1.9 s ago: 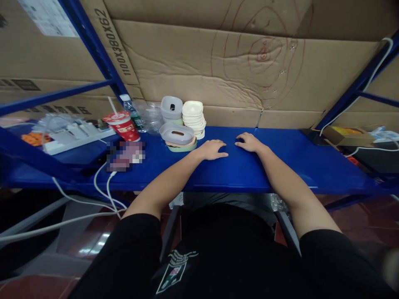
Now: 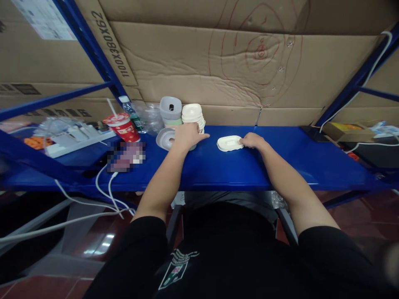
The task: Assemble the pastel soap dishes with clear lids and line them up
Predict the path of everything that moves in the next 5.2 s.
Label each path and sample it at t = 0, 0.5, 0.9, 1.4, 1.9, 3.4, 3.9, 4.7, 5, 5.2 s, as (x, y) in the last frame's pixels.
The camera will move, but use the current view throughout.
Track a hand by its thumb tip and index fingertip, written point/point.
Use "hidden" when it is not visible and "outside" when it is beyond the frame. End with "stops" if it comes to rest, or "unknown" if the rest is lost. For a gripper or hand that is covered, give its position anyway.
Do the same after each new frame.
lavender slotted soap tray: (170, 138) (183, 149) (201, 146) (221, 126) (228, 130) (227, 142) stops
clear plastic lid: hidden hidden hidden hidden hidden hidden (148, 115) (147, 103) (156, 91) (166, 77)
left hand: (208, 136)/(199, 134) (207, 141)/(204, 136) (217, 155)/(221, 143) (214, 134)/(222, 132) (217, 134)/(217, 123) (217, 139)/(218, 137) (181, 109)/(182, 105) (147, 109)/(143, 108) unknown
right hand: (241, 142)/(244, 147) (239, 141)/(243, 145) (237, 140)/(243, 144) (238, 137)/(241, 137) (236, 137)/(234, 130) (235, 136)/(238, 143) (233, 138)/(235, 139) (233, 138)/(235, 140) (233, 138)/(235, 140) (233, 133)/(238, 130)

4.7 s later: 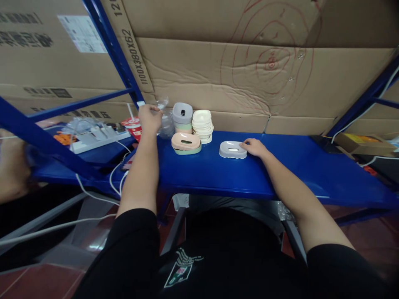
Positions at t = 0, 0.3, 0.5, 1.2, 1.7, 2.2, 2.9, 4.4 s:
lavender slotted soap tray: (233, 149) (233, 149) (233, 149) (233, 149) (233, 149) (232, 149) (235, 147) (297, 139)
clear plastic lid: (162, 108) (171, 98) (181, 86) (234, 144) (234, 145) (232, 145) (235, 144) (297, 136)
cream soap dish base: (202, 116) (202, 116) (202, 116) (202, 116) (202, 116) (202, 116) (202, 116) (215, 116)
right hand: (240, 144)/(242, 146) (240, 144)/(242, 146) (241, 139)/(245, 137) (234, 154)/(235, 136) (236, 158)/(234, 138) (235, 159)/(232, 136) (240, 153)/(235, 138) (257, 137)/(262, 131)

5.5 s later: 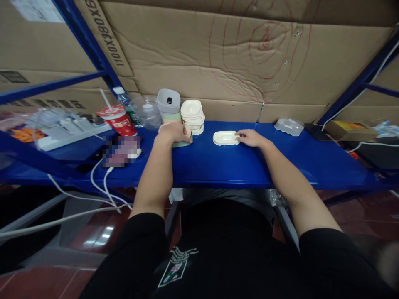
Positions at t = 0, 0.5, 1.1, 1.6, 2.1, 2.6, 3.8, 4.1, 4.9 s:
pink slotted soap tray: (176, 133) (177, 132) (179, 131) (193, 125) (224, 135) (227, 135) (233, 138) (231, 138) (230, 139)
green slotted soap tray: (181, 144) (181, 144) (180, 142) (193, 141) (193, 141) (193, 141) (198, 141) (196, 142) (184, 140)
cream soap dish base: (226, 138) (226, 139) (227, 139) (226, 139) (234, 143) hidden hidden hidden hidden
right hand: (237, 139)/(234, 136) (237, 140)/(234, 136) (237, 139)/(235, 136) (236, 140)/(234, 140) (236, 131)/(235, 137) (234, 131)/(237, 136) (241, 134)/(243, 134) (239, 135)/(240, 135) (238, 136)/(238, 136)

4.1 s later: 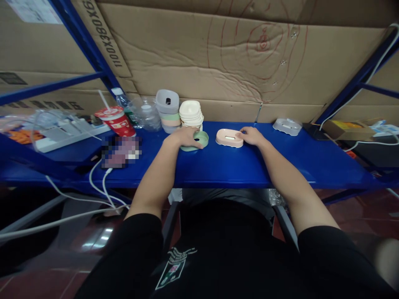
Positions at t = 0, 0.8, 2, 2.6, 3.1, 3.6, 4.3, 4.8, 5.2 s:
pink slotted soap tray: (229, 138) (228, 139) (228, 139) (228, 141) (228, 140) (236, 133) (277, 127) stops
green slotted soap tray: (195, 141) (182, 140) (182, 140) (182, 140) (182, 140) (182, 140) (182, 140) (177, 138) (219, 138)
clear plastic lid: (148, 112) (146, 109) (227, 121) (228, 137) (228, 136) (236, 130) (277, 123) stops
left hand: (201, 148)/(200, 130) (152, 115)/(147, 109) (213, 117)/(213, 117) (221, 132)/(216, 129) unknown
right hand: (237, 134)/(238, 134) (236, 135)/(237, 135) (238, 116)/(239, 128) (238, 133)/(241, 145) (233, 137)/(241, 142) (241, 138)/(238, 127) (265, 129)/(272, 123) (245, 132)/(244, 128) (230, 134)/(228, 129)

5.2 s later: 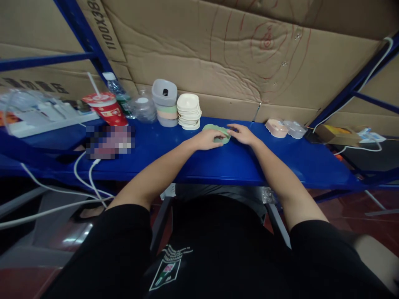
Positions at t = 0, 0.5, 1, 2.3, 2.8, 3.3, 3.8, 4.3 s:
green slotted soap tray: (216, 135) (230, 135) (227, 134) (237, 129) (227, 125) stops
cream soap dish base: (188, 101) (189, 103) (191, 103) (223, 142) stops
cream soap dish base: hidden hidden hidden (188, 107) (188, 107) (188, 106) (188, 104) (211, 107)
left hand: (222, 145)/(225, 140) (196, 118)/(193, 106) (188, 113)/(187, 108) (218, 146)/(212, 144) (217, 142)/(215, 133) (192, 118)/(187, 108) (190, 117)/(188, 112) (205, 124)/(203, 116)
right hand: (227, 132)/(225, 127) (240, 134)/(235, 129) (237, 134)/(234, 130) (249, 127)/(248, 128) (241, 132)/(239, 126) stops

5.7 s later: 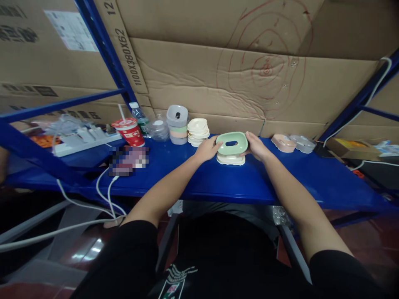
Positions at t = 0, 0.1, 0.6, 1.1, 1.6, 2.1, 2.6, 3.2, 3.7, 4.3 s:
green slotted soap tray: (231, 143) (231, 144) (229, 155) (228, 155) (228, 155) (228, 155) (228, 155) (226, 156) (229, 151) (265, 143)
clear plastic lid: (159, 128) (159, 128) (159, 128) (159, 125) (166, 99) (227, 137) (228, 150) (226, 151) (229, 148) (265, 139)
left hand: (222, 141)/(222, 138) (222, 142)/(222, 140) (221, 146)/(220, 149) (164, 126)/(159, 126) (171, 118)/(168, 115) (218, 136)/(215, 133) (220, 143)/(220, 145) (221, 148)/(217, 153) (218, 141)/(216, 144) (178, 117)/(169, 106)
right hand: (243, 130)/(239, 138) (242, 132)/(242, 141) (240, 148)/(241, 154) (239, 148)/(243, 156) (239, 144)/(240, 145) (236, 138)/(239, 138) (235, 144)/(244, 158) (233, 146)/(242, 158) (231, 156)/(229, 143) (243, 148)/(250, 139)

